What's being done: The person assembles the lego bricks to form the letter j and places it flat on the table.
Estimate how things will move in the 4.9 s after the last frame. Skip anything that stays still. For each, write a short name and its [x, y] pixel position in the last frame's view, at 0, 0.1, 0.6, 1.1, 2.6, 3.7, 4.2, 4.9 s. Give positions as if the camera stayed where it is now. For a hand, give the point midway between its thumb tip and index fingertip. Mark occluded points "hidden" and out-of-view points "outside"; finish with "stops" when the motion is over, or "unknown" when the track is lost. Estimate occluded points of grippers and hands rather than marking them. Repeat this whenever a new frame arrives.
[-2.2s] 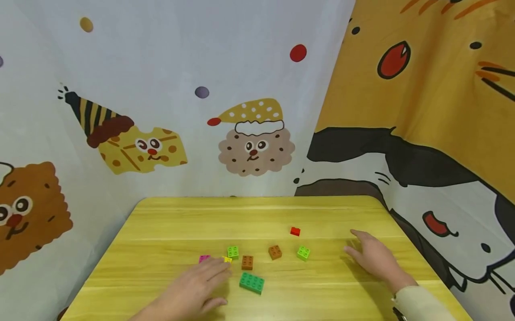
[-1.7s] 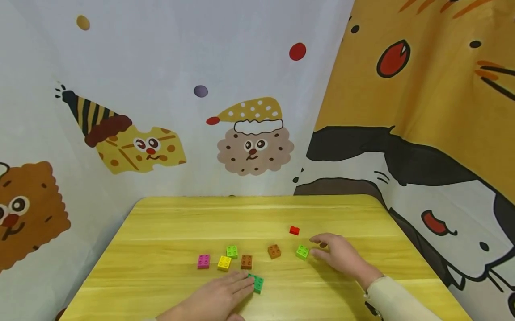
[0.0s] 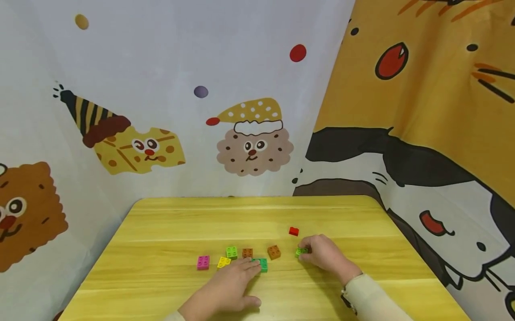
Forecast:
lime green square lego brick: [300, 253] [300, 253] [301, 253] [301, 252] [299, 249] [283, 256] [275, 259] [269, 260]
right hand: [301, 256] [301, 256] [301, 257] [300, 257] [298, 250] [282, 258] [274, 261] [268, 265]

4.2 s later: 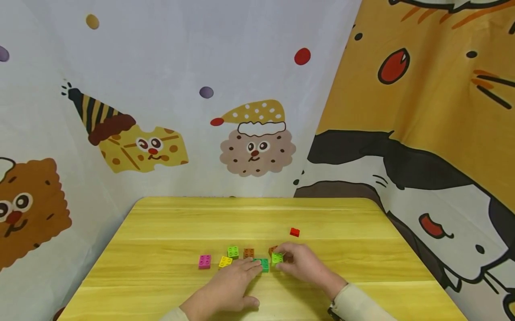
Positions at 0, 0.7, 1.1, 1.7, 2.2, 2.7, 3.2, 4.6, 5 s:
lime green square lego brick: [277, 259] [271, 260] stops

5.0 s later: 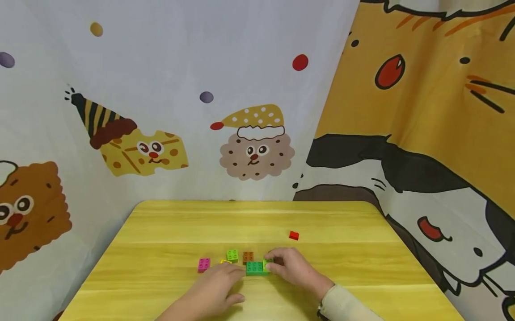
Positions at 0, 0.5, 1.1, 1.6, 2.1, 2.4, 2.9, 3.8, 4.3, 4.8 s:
yellow square lego brick: [225, 261] [225, 261] [227, 267] [226, 268] [226, 271] [227, 273] [225, 274] [242, 266] [246, 266] [248, 267]
left hand: [246, 288] [231, 287] [227, 281] [227, 282] [227, 281] [228, 282] [230, 281] [248, 270] [254, 270] [255, 272]

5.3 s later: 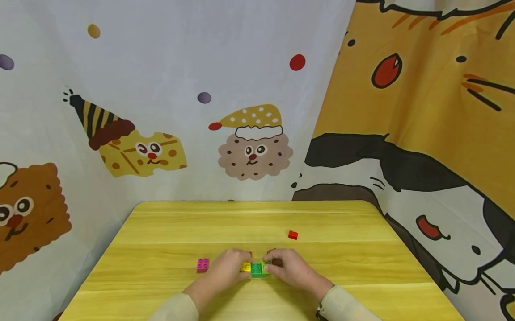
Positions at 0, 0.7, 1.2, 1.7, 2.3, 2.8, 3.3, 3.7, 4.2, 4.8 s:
brown square lego brick: [271, 252] [271, 252] [271, 252] [272, 256] [274, 256] [277, 257] [273, 253] [268, 261] stops
right hand: [265, 267] [266, 263] [281, 255] [276, 259] [277, 262] [280, 264] [276, 260] [269, 266] stops

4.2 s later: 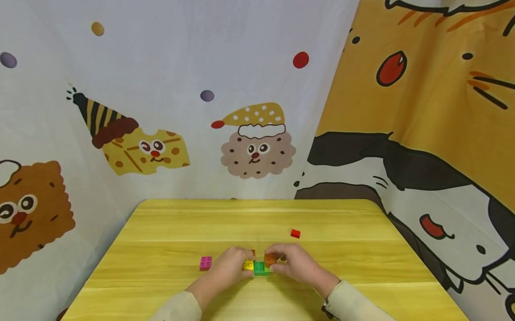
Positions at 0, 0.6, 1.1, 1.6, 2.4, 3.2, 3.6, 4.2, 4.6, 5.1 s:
lime green square lego brick: hidden hidden hidden hidden hidden [234, 257] [236, 254] [236, 251] [236, 252] [239, 246]
left hand: [256, 271] [256, 270] [256, 271] [256, 271] [255, 271] [244, 262] [238, 261] [239, 253] [239, 254] [242, 249]

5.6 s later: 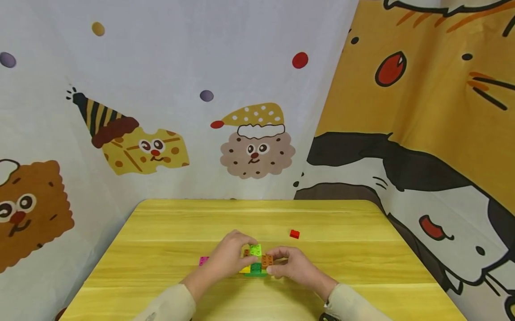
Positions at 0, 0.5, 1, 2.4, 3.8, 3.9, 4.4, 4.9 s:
lime green square lego brick: [255, 251] [266, 255] [266, 256] [264, 259] stops
magenta square lego brick: [205, 263] [205, 263] [205, 263] [205, 263] [205, 263] [205, 263] [205, 262] [247, 250]
left hand: [260, 254] [272, 259] [271, 260] [269, 263] [214, 259] [209, 263] [206, 264] [249, 252]

